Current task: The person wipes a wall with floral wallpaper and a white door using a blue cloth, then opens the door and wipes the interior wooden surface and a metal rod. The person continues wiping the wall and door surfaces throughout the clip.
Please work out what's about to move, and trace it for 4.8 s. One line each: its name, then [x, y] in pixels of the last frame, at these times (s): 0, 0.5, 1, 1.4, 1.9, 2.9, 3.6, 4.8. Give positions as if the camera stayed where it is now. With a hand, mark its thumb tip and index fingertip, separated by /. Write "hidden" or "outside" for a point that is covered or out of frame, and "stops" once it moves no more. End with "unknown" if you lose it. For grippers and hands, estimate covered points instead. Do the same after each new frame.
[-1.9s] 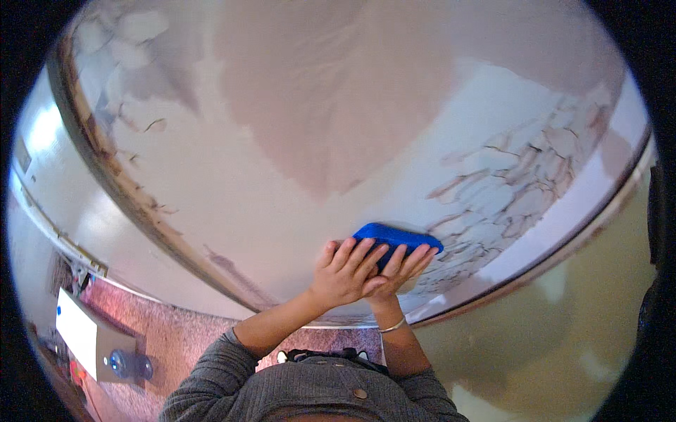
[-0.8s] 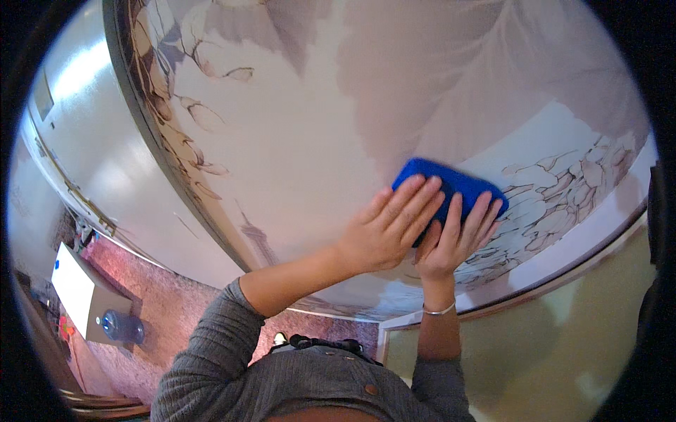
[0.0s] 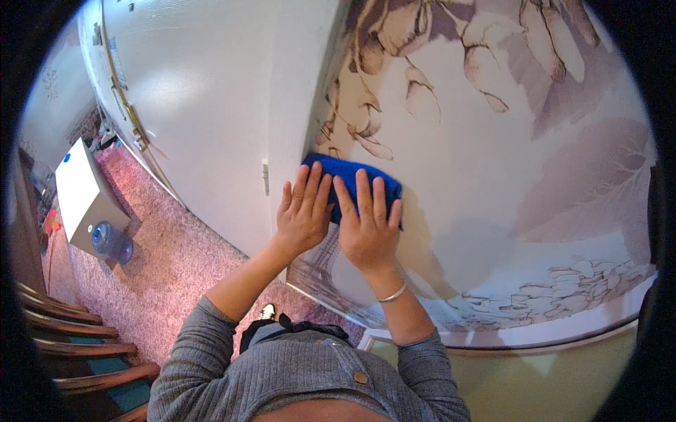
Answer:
blue cloth: [352, 186] [479, 179] [406, 247] [335, 221] [409, 228] [328, 231] [456, 288] [476, 297]
left hand: [328, 202]/[325, 174] [435, 202]/[457, 161] [376, 263]/[388, 245] [321, 243]/[319, 217] [381, 246]/[389, 220] [322, 251]/[314, 227] [424, 299]/[447, 286] [450, 302]/[472, 294]
right hand: [351, 209]/[340, 182] [461, 206]/[477, 177] [392, 263]/[400, 248] [337, 239]/[327, 219] [408, 246]/[406, 225] [333, 248]/[324, 227] [443, 295]/[453, 286] [470, 308]/[481, 299]

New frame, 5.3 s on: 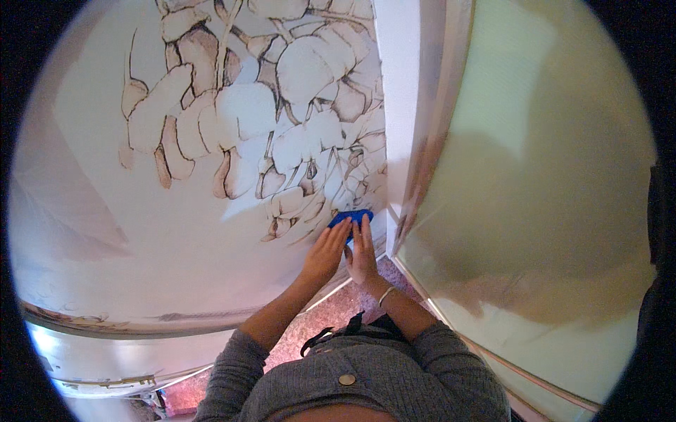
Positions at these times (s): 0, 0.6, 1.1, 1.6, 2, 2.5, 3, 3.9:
blue cloth: [351, 220] [286, 250] [351, 221] [270, 291] [223, 292] [251, 277] [183, 300] [179, 316]
left hand: [337, 248]/[346, 224] [284, 276]/[281, 254] [341, 249]/[345, 224] [273, 314]/[263, 296] [233, 314]/[217, 297] [254, 306]/[243, 285] [202, 328]/[182, 315] [203, 334]/[182, 325]
right hand: [349, 246]/[354, 221] [298, 271]/[292, 250] [352, 250]/[354, 224] [285, 310]/[271, 295] [240, 308]/[224, 293] [259, 296]/[253, 275] [194, 321]/[183, 304] [195, 331]/[182, 321]

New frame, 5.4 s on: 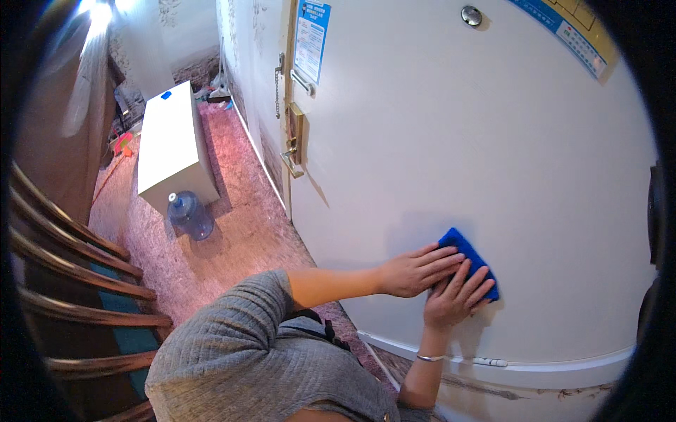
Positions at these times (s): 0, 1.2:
blue cloth: [468, 264] [427, 204]
left hand: [433, 284]/[454, 267] [404, 229]/[421, 205]
right hand: [445, 276]/[467, 263] [416, 224]/[428, 200]

